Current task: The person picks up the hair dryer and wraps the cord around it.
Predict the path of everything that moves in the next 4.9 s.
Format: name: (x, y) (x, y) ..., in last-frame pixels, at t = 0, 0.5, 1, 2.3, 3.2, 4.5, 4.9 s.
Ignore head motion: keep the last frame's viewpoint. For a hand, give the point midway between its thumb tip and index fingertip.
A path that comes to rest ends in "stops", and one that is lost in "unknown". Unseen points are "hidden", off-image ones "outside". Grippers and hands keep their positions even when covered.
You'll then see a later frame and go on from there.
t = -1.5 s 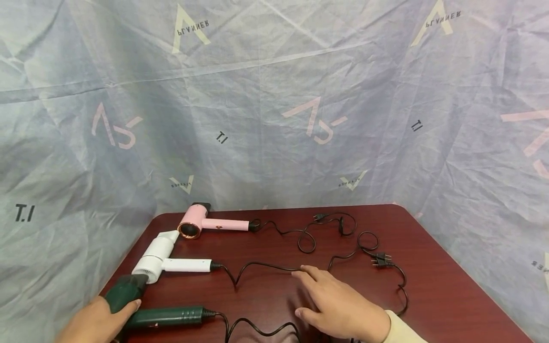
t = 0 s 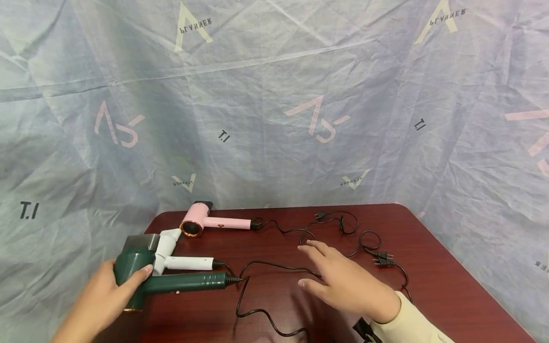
dark green hair dryer with black cord: (148, 280) (165, 244) (183, 214) (188, 179) (201, 189) (208, 203) (185, 197)
left hand: (136, 266) (152, 226) (174, 201) (179, 182) (198, 188) (205, 188) (189, 183)
right hand: (298, 265) (294, 248) (295, 240) (282, 257) (305, 254) (303, 236) (293, 256)

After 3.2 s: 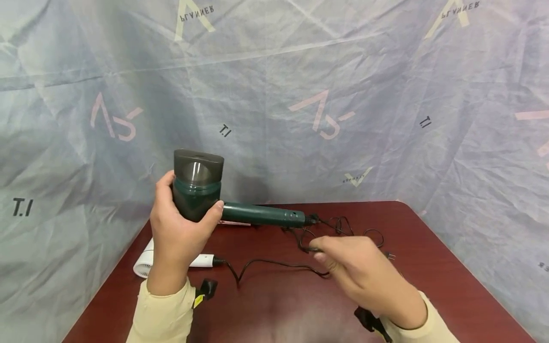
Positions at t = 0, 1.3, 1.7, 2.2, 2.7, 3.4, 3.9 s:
dark green hair dryer with black cord: (214, 200) (222, 209) (206, 201) (181, 194) (183, 194) (217, 210) (229, 219)
left hand: (200, 187) (208, 188) (191, 182) (168, 178) (174, 179) (208, 189) (221, 198)
right hand: (313, 258) (308, 236) (298, 258) (291, 275) (301, 293) (335, 250) (338, 232)

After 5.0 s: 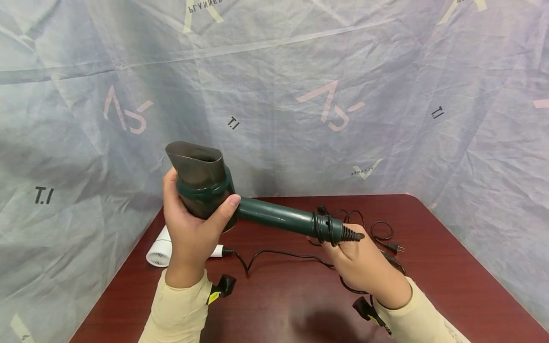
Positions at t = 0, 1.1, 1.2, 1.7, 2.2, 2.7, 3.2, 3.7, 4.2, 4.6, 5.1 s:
dark green hair dryer with black cord: (226, 201) (207, 189) (207, 189) (197, 184) (207, 189) (232, 199) (244, 208) (248, 215) (243, 212) (240, 206) (234, 201)
left hand: (217, 178) (197, 171) (196, 172) (185, 168) (198, 170) (224, 178) (239, 188) (242, 193) (236, 190) (231, 185) (226, 180)
right hand: (314, 238) (305, 265) (307, 268) (317, 279) (329, 265) (344, 243) (343, 232) (336, 223) (321, 230) (314, 241) (314, 250)

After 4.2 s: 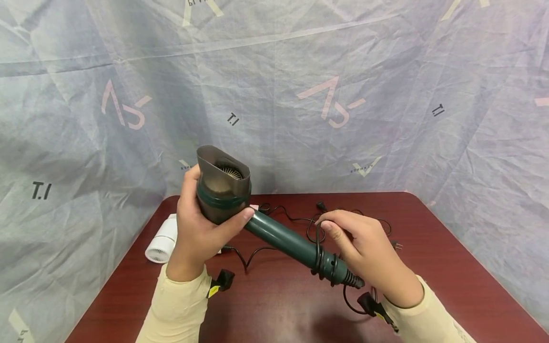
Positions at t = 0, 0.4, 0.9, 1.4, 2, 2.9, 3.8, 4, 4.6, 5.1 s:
dark green hair dryer with black cord: (243, 209) (240, 203) (234, 197) (227, 192) (214, 186) (243, 197) (254, 209) (254, 212) (251, 212) (246, 207)
left hand: (236, 187) (230, 182) (226, 177) (216, 171) (204, 167) (236, 177) (250, 186) (251, 190) (244, 188) (235, 183)
right hand: (321, 227) (313, 238) (314, 247) (302, 246) (302, 265) (330, 241) (333, 227) (333, 229) (329, 235) (323, 236)

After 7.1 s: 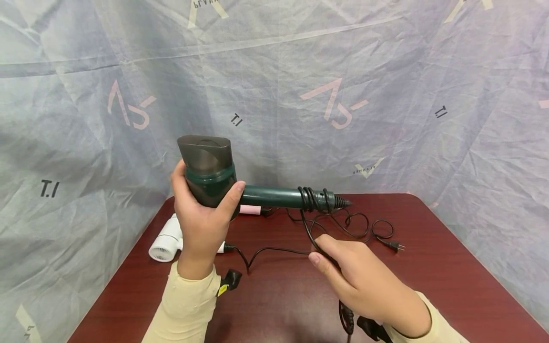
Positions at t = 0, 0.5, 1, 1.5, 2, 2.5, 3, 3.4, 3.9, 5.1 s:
dark green hair dryer with black cord: (230, 189) (237, 190) (252, 198) (257, 208) (256, 212) (255, 214) (256, 213) (256, 211) (247, 202) (218, 186)
left hand: (220, 169) (228, 172) (245, 179) (251, 187) (252, 191) (253, 193) (248, 193) (244, 189) (232, 178) (207, 166)
right hand: (320, 262) (323, 261) (326, 248) (327, 242) (327, 242) (324, 244) (319, 238) (315, 237) (318, 242) (305, 263)

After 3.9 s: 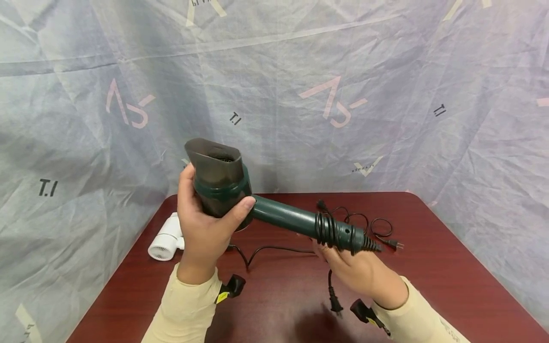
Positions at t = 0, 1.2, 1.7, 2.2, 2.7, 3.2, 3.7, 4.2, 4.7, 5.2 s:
dark green hair dryer with black cord: (245, 201) (217, 185) (229, 187) (247, 196) (256, 205) (259, 213) (259, 213) (253, 208) (246, 201) (237, 191)
left hand: (231, 177) (205, 165) (218, 169) (238, 176) (251, 184) (255, 192) (252, 190) (244, 185) (234, 177) (226, 171)
right hand: (316, 240) (303, 261) (319, 246) (331, 236) (335, 230) (331, 231) (324, 232) (314, 236) unknown

